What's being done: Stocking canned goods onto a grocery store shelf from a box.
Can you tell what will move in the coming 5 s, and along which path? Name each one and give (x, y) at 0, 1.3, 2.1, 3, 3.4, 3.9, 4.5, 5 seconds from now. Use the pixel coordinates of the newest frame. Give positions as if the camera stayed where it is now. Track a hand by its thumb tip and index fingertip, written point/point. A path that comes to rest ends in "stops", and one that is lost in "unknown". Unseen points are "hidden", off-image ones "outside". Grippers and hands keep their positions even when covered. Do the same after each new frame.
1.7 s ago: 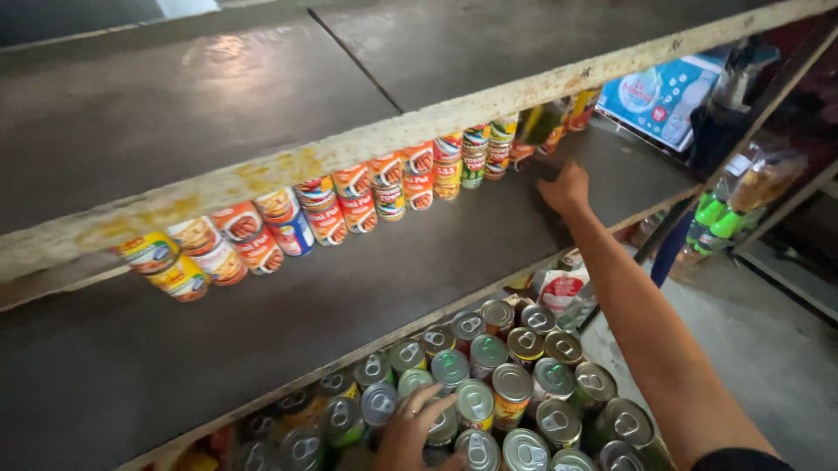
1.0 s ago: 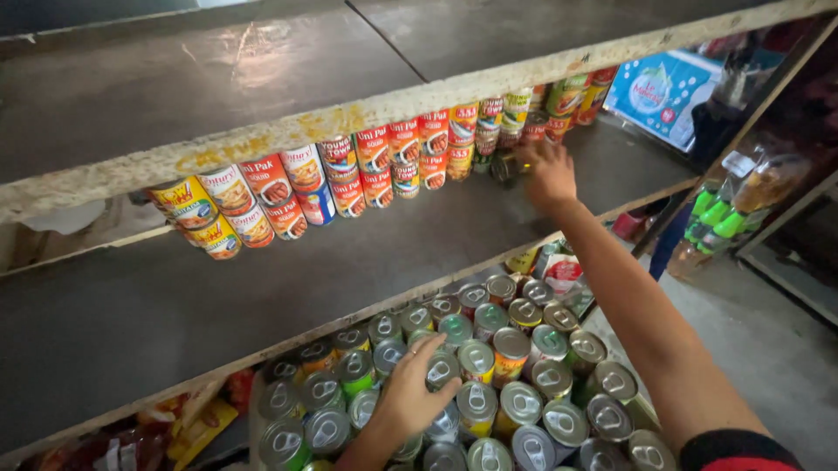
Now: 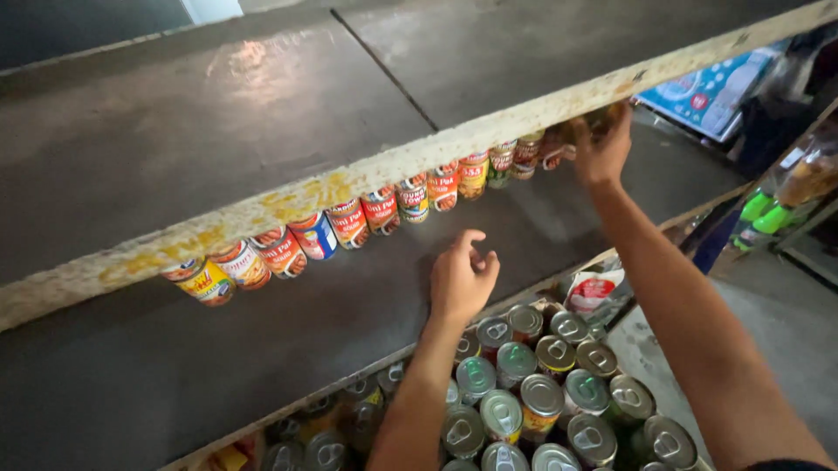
dark green can: (596, 124) (569, 143) (571, 141) (570, 107) stops
red Family sardines can: hidden hidden hidden hidden outside outside outside (455, 388)
orange Lucky 7 can: hidden hidden hidden hidden outside outside outside (436, 470)
left hand: (495, 255)/(482, 239) (495, 265)/(485, 252) (496, 262)/(485, 249) (491, 277)/(483, 264) outside outside outside (462, 445)/(437, 354)
right hand: (579, 123)/(619, 97) (552, 134)/(583, 113) (561, 136)/(590, 112) (497, 256)/(502, 240) outside outside outside (463, 371)/(470, 306)

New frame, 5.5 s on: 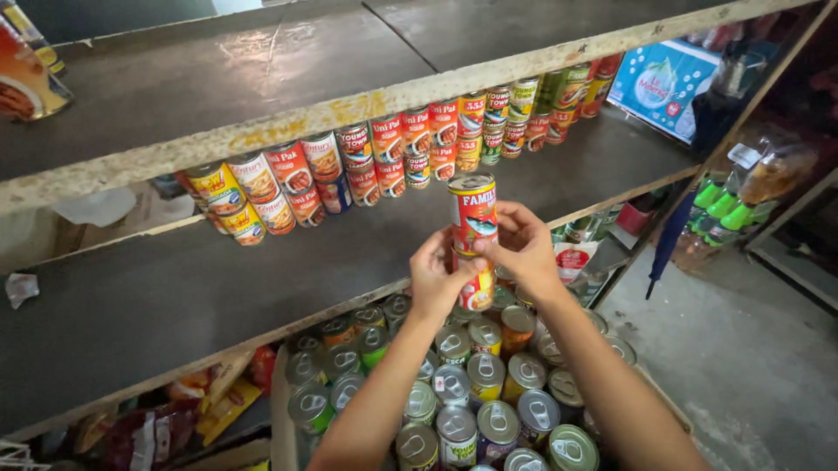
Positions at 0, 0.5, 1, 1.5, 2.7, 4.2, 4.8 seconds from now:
red Family sardines can: (474, 215) (475, 214) (487, 223) (485, 231) (582, 131) (580, 104) (568, 101)
orange Lucky 7 can: (475, 281) (482, 285) (475, 286) (473, 293) (571, 161) (572, 121) (564, 111)
left hand: (482, 262)/(465, 228) (474, 260)/(465, 222) (471, 265)/(461, 224) (469, 275)/(461, 225) (571, 180)/(554, 155) (585, 142)/(561, 117) (579, 140)/(556, 127)
right hand: (479, 244)/(486, 206) (482, 250)/(487, 209) (485, 267)/(480, 216) (482, 280)/(475, 224) (558, 163)/(577, 133) (568, 127)/(589, 112) (560, 117)/(578, 98)

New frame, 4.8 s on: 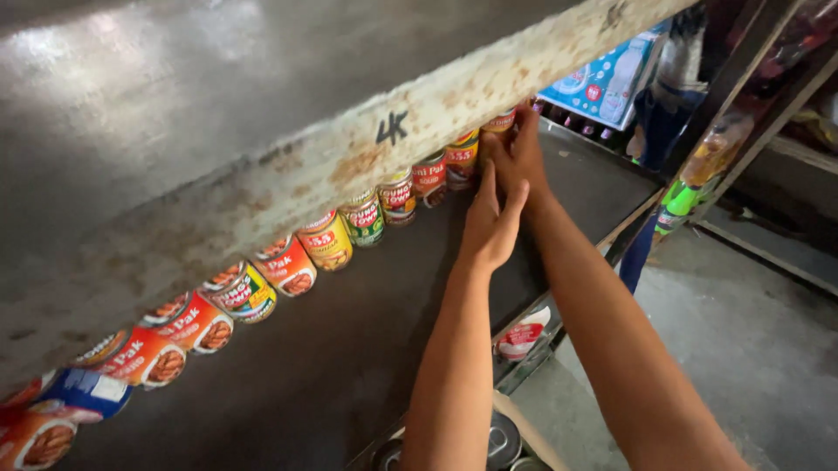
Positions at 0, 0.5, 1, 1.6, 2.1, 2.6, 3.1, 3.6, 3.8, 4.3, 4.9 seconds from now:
red Family sardines can: (499, 122) (496, 110) (500, 101) (554, 107) stops
orange Lucky 7 can: (496, 144) (492, 138) (494, 136) (520, 143) stops
white Century tuna can: hidden hidden hidden hidden outside outside outside outside outside outside (471, 369)
green 555 can: hidden hidden hidden hidden outside outside outside outside outside outside (458, 444)
left hand: (526, 184)/(486, 158) (507, 174)/(478, 156) (507, 174)/(487, 159) (532, 325)/(529, 279) outside outside outside outside outside outside (511, 435)/(432, 395)
right hand: (489, 136)/(510, 106) (483, 151)/(505, 104) (484, 162)/(508, 118) (522, 272)/(513, 242) outside outside outside outside outside outside outside/(467, 372)

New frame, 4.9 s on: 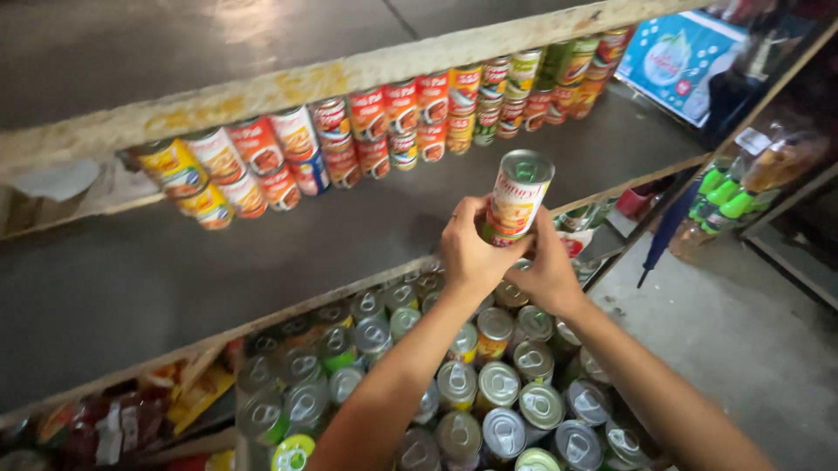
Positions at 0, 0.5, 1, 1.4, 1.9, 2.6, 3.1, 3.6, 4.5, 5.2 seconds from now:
white Century tuna can: (516, 196) (573, 148) (612, 115) (631, 89) (631, 78) (622, 77) (616, 77) (612, 77) hidden hidden
green 555 can: (499, 237) (555, 187) (595, 157) (615, 128) (615, 114) (612, 105) (607, 100) (602, 101) (600, 95) (607, 89)
left hand: (530, 236)/(492, 203) (578, 186)/(553, 151) (603, 181)/(578, 131) (583, 165)/(577, 135) (575, 165)/(571, 133) (571, 167)/(567, 136) (572, 165)/(568, 133) (573, 163)/(569, 131) (575, 162)/(570, 131) (595, 196)/(592, 176)
right hand: (493, 268)/(512, 203) (546, 196)/(565, 161) (578, 167)/(615, 133) (600, 138)/(628, 119) (608, 127)/(624, 117) (608, 120)/(618, 108) (600, 124)/(615, 101) (592, 131)/(617, 93) (588, 130)/(604, 94) (578, 137)/(598, 125)

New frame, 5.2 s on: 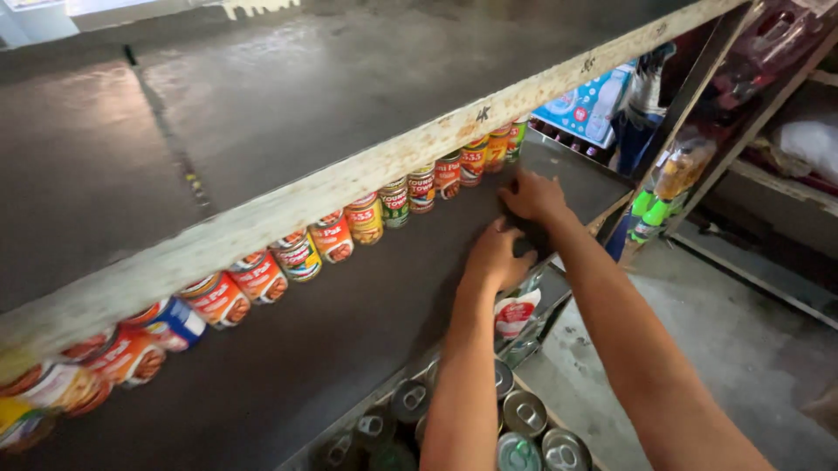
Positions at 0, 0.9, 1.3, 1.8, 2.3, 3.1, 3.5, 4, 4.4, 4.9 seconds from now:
left hand: (532, 255)/(523, 232) outside outside outside outside outside outside outside outside outside
right hand: (500, 191)/(516, 174) outside outside outside outside outside outside outside outside outside

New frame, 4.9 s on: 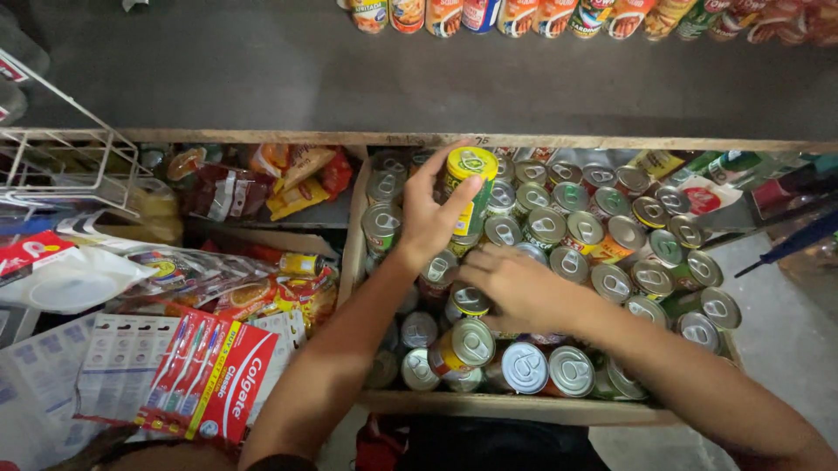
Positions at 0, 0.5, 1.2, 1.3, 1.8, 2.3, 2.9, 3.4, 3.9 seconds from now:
green Mega can with yellow lid: (469, 190) (480, 192) (503, 213) (501, 210) (477, 194) (438, 160) (391, 68) (371, 41) (372, 40)
black Family sardines can: (469, 301) (500, 271) (560, 164) (555, 164) (514, 134) (444, 95) (396, 10) outside outside
left hand: (477, 180)/(470, 142) (491, 205)/(484, 157) (530, 229)/(516, 172) (532, 228)/(514, 171) (510, 198)/(467, 148) (473, 148)/(417, 109) (419, 66)/(371, 26) (373, 54)/(343, 10) (366, 56)/(348, 22)
right hand: (489, 326)/(452, 282) (517, 293)/(490, 235) (540, 211)/(564, 135) (531, 206)/(556, 140) (493, 193)/(512, 125) (444, 196)/(462, 126) (403, 89)/(407, 40) (382, 66)/(398, 29) (385, 82)/(377, 48)

